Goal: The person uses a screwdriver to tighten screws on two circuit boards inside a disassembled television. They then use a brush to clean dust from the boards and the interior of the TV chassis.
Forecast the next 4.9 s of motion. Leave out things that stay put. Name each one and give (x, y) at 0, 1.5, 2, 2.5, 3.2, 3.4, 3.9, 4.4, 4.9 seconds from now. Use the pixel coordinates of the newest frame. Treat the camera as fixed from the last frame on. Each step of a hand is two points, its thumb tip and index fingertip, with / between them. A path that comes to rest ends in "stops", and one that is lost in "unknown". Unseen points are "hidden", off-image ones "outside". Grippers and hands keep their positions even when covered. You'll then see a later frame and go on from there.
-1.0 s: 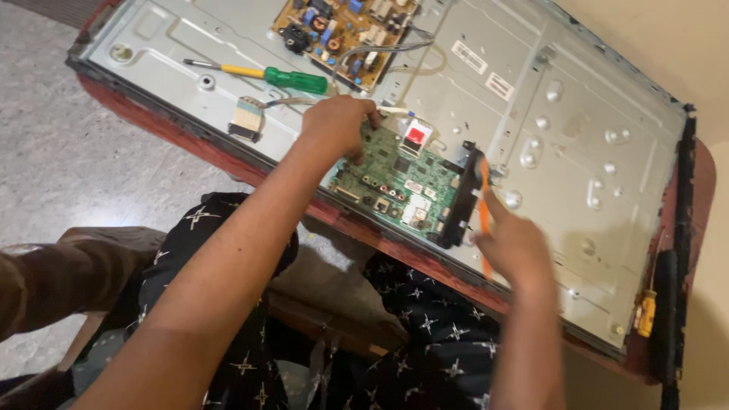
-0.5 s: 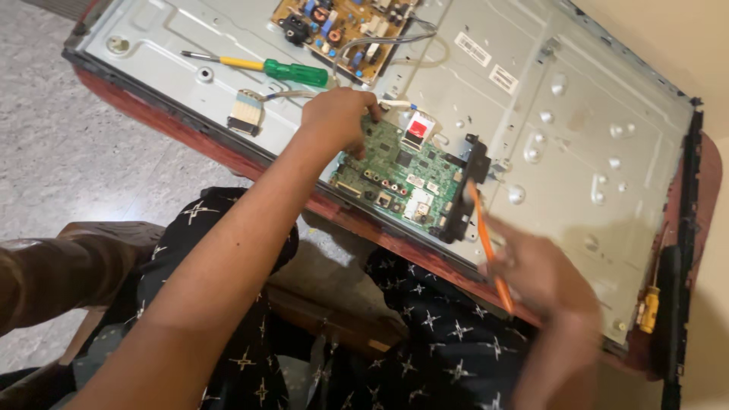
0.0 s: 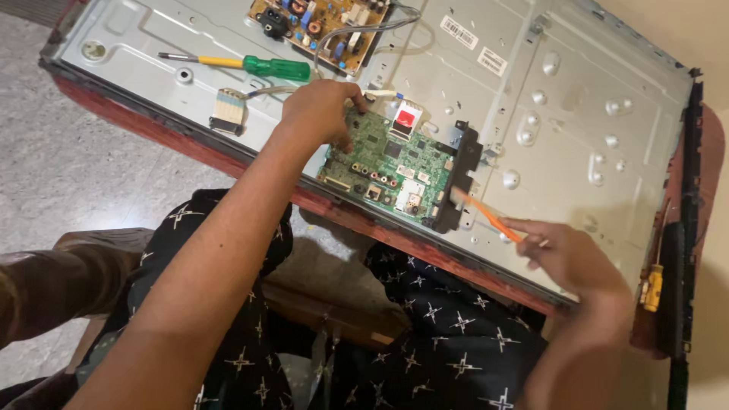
orange toothbrush: (501, 225) (517, 201) (487, 220) (462, 207) (474, 208) (474, 210) (438, 196) (402, 185) (421, 186)
right hand: (519, 247)/(500, 215) (528, 217)/(522, 203) (503, 220)/(496, 209) (481, 211)/(478, 198) (490, 215)/(485, 203) (485, 214)/(479, 203) (454, 201)/(447, 185) (416, 192)/(409, 182) (437, 191)/(433, 175)

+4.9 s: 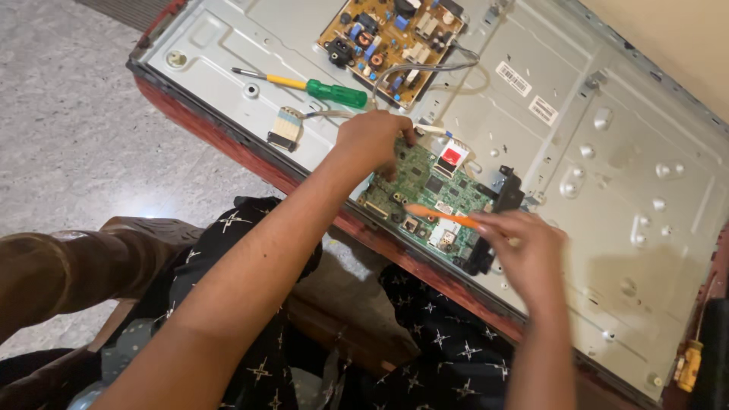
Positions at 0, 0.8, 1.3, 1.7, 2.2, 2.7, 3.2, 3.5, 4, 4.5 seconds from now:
orange toothbrush: (460, 221) (470, 222) (483, 227) (474, 224) (484, 205) (450, 214) (466, 157) (448, 97) (432, 183) (439, 180)
left hand: (387, 182)/(408, 142) (386, 181)/(406, 142) (386, 180)/(406, 141) (385, 180)/(406, 142) (400, 148)/(407, 143) (386, 149)/(400, 141) (484, 176)/(471, 175) (448, 119)/(450, 125) (424, 187)/(422, 177) (433, 184)/(429, 173)
right hand: (476, 228)/(474, 211) (487, 226)/(483, 211) (494, 232)/(492, 219) (486, 230)/(484, 217) (498, 219)/(486, 207) (472, 230)/(458, 212) (468, 203)/(493, 161) (508, 206)/(527, 181) (482, 231)/(490, 201) (483, 234)/(500, 195)

